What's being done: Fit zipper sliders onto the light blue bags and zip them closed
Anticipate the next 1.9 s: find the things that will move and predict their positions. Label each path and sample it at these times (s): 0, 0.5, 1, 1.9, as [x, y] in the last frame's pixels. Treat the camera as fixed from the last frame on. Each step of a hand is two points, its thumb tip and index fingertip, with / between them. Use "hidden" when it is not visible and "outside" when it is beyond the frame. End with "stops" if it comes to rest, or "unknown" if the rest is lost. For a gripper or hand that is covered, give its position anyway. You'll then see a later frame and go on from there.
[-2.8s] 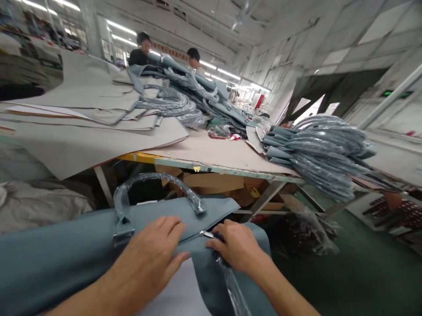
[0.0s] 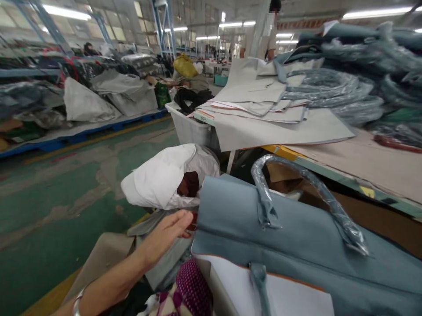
light blue bag with gray lining: [290, 250] [292, 255] [286, 238] [316, 250]
left hand: [193, 213]/[195, 224] [192, 220]/[199, 236] [348, 304]/outside outside

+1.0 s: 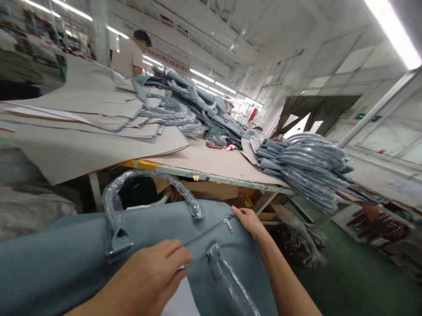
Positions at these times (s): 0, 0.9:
light blue bag with gray lining: [152, 250] [179, 239]
left hand: [179, 271]/[187, 274] [233, 233]/[232, 234]
right hand: [230, 207]/[234, 217] [249, 202]/[237, 216]

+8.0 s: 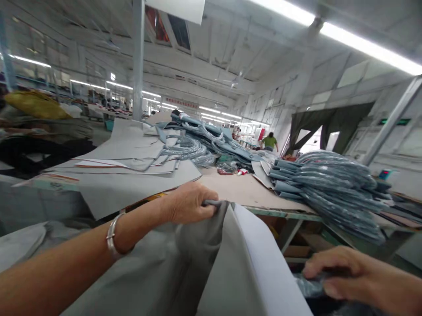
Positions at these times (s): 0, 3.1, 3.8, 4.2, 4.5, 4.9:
light blue bag with gray lining: [198, 268] [210, 233] [164, 233] [164, 230] [171, 227] [172, 224]
metal zipper slider: hidden hidden [211, 209] [205, 215] [208, 219] [208, 217]
left hand: [211, 209]/[204, 212] [220, 245]/[226, 228] [211, 212]/[215, 231] [207, 210]/[209, 218] [210, 213]/[206, 229] [210, 211]/[205, 228]

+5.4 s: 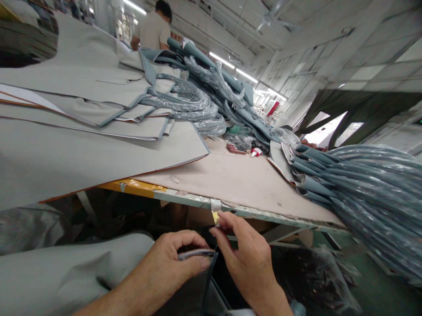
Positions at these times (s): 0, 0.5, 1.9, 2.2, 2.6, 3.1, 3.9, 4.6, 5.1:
light blue bag with gray lining: [125, 276] outside hidden hidden hidden outside hidden hidden hidden
left hand: [209, 259]/[211, 260] [220, 277]/[222, 278] outside unknown
right hand: [220, 229]/[218, 217] [230, 243]/[229, 237] unknown

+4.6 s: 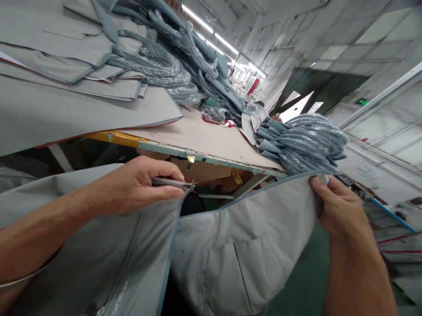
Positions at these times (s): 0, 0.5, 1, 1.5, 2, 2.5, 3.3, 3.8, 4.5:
light blue bag with gray lining: [168, 255] [158, 250] [128, 226] [159, 201] [175, 182] [176, 178] [179, 181] [181, 180] [183, 176]
left hand: [183, 192]/[181, 192] [172, 171]/[169, 178] [164, 172]/[165, 182] [178, 181]/[173, 184] [188, 161]/[174, 170] [190, 160]/[173, 167] [191, 162]/[178, 169] [192, 161]/[182, 169] [193, 158]/[181, 165]

